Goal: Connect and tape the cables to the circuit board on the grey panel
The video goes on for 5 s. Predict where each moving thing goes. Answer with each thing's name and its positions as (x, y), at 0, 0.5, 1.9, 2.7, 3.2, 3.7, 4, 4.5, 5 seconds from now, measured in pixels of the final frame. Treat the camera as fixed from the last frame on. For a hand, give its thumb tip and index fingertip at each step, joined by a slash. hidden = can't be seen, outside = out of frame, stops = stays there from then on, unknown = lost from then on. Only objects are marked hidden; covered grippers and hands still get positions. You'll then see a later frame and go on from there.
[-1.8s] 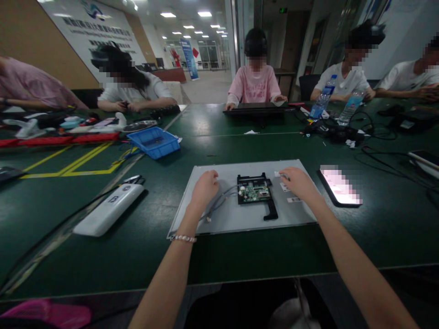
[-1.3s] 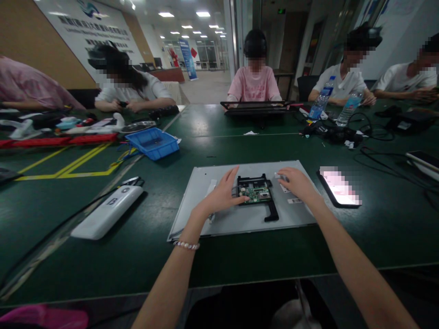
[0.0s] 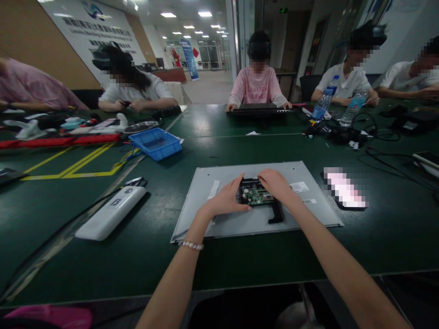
long white tape strip: (214, 189) (214, 189) (214, 189) (214, 189) (214, 188) (214, 187) (215, 187) (212, 191) (224, 203)
short white tape strip: (299, 186) (299, 186) (280, 194) (284, 192) (280, 196) stops
left hand: (249, 209)/(245, 174) (250, 209)/(246, 174) (269, 208)/(275, 191) (274, 208)/(278, 197) (234, 177)/(240, 171) (216, 189)/(221, 182) (213, 182)/(214, 183) (212, 184)/(212, 187) (223, 197)/(223, 196)
right hand: (262, 178)/(259, 180) (264, 179)/(259, 179) (285, 193)/(282, 191) (279, 195)/(277, 195) (284, 190)/(280, 191) (284, 192)/(279, 192) (285, 191)/(280, 191) stops

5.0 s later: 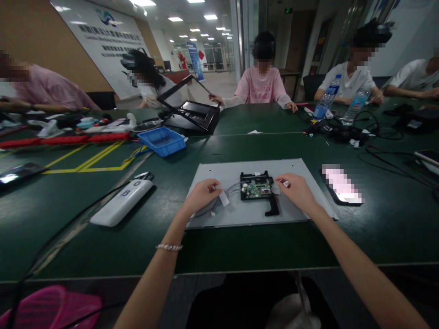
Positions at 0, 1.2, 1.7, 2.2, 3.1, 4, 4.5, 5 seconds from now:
short white tape strip: (276, 190) (276, 190) (276, 190) (276, 190) (276, 190) (275, 189) (292, 180) (298, 181)
left hand: (222, 190)/(222, 190) (223, 205)/(226, 188) (220, 195)/(224, 190) (221, 194)/(224, 189) (214, 185)/(217, 183) (218, 187)/(223, 187) (219, 185)/(222, 182) (216, 182)/(219, 182)
right hand: (281, 183)/(275, 182) (227, 212)/(227, 211) (228, 219)/(224, 214) (227, 219)/(223, 214) (232, 214)/(229, 215) (278, 192)/(275, 189) (295, 177)/(295, 177) (258, 178)/(256, 173)

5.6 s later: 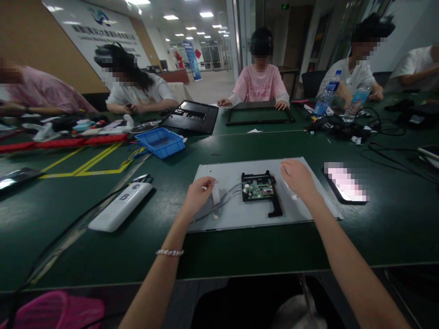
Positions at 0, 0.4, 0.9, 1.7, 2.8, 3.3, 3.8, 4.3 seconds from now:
small white tape piece: (274, 173) (284, 172) (284, 172) hidden hidden hidden hidden hidden
left hand: (213, 184)/(217, 184) (212, 185)/(215, 177) (230, 179)/(235, 173) (256, 180)/(251, 172) (255, 182)/(252, 174) (245, 181)/(247, 172) (249, 182)/(251, 176) (249, 181)/(249, 174)
right hand: (281, 167)/(278, 168) (291, 164)/(288, 173) (286, 174)/(284, 170) (285, 172)/(282, 170) (283, 173)/(281, 177) (281, 171)/(278, 171) (264, 177)/(260, 178) (265, 177)/(260, 179)

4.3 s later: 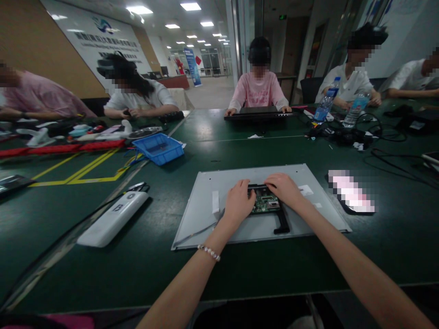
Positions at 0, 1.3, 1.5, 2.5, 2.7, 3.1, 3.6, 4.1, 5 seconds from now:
short white tape strip: (305, 188) (305, 188) (305, 188) (287, 201) (288, 203) (287, 202) stops
left hand: (252, 190)/(252, 182) (251, 189)/(250, 181) (251, 189)/(250, 181) (273, 202)/(279, 194) (278, 209)/(286, 202) (278, 211)/(284, 206) (279, 211)/(285, 205) (277, 211)/(284, 206) (241, 182)/(247, 176)
right hand: (268, 186)/(264, 187) (283, 179)/(274, 177) (299, 184)/(295, 179) (286, 200)/(282, 201) (285, 201)/(281, 199) (285, 201)/(281, 199) (286, 200)/(281, 200) (285, 202)/(280, 200) (287, 184)/(281, 182)

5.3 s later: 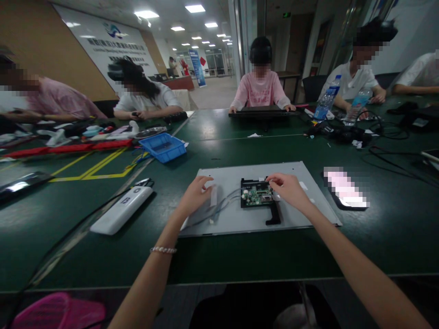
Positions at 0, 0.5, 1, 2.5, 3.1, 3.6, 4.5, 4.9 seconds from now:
long white tape strip: (214, 195) (214, 196) (223, 201) (223, 205) stops
left hand: (212, 188)/(216, 181) (211, 189)/(213, 186) (216, 192)/(218, 191) (225, 211)/(226, 199) (226, 207)/(225, 198) (223, 202)/(225, 198) (221, 196)/(223, 193) (226, 216)/(231, 205)
right hand: (272, 184)/(266, 183) (269, 186)/(262, 186) (257, 192)/(247, 184) (230, 245)/(226, 227) (230, 245)/(228, 231) (231, 242)/(229, 232) (279, 197)/(276, 194) (280, 197)/(277, 197)

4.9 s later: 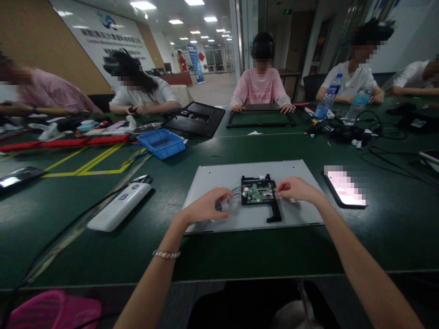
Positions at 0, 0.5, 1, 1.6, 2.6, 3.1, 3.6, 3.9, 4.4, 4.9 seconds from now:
long white tape strip: (224, 205) (211, 189) (218, 182) stops
small white tape piece: (262, 176) (262, 176) (262, 176) (263, 175) (275, 167) (282, 177) (283, 178) (282, 176) (282, 176) hidden
short white tape strip: (278, 195) (291, 180) (294, 180) (301, 182) hidden hidden hidden hidden hidden hidden
left hand: (227, 213)/(232, 202) (217, 187)/(221, 187) (219, 191)/(223, 192) (222, 192)/(224, 194) (223, 192)/(223, 196) (224, 192)/(225, 194) (225, 190)/(229, 182) (245, 187)/(247, 175) (258, 193)/(255, 174) (257, 195)/(255, 177)
right hand: (281, 195)/(278, 195) (295, 178)/(292, 178) (299, 176)/(298, 177) (263, 177)/(261, 178) (277, 169)/(274, 170) (290, 179)/(284, 176) (286, 180)/(283, 178) (286, 177)/(283, 179) (287, 178)/(283, 178) (286, 175)/(281, 176)

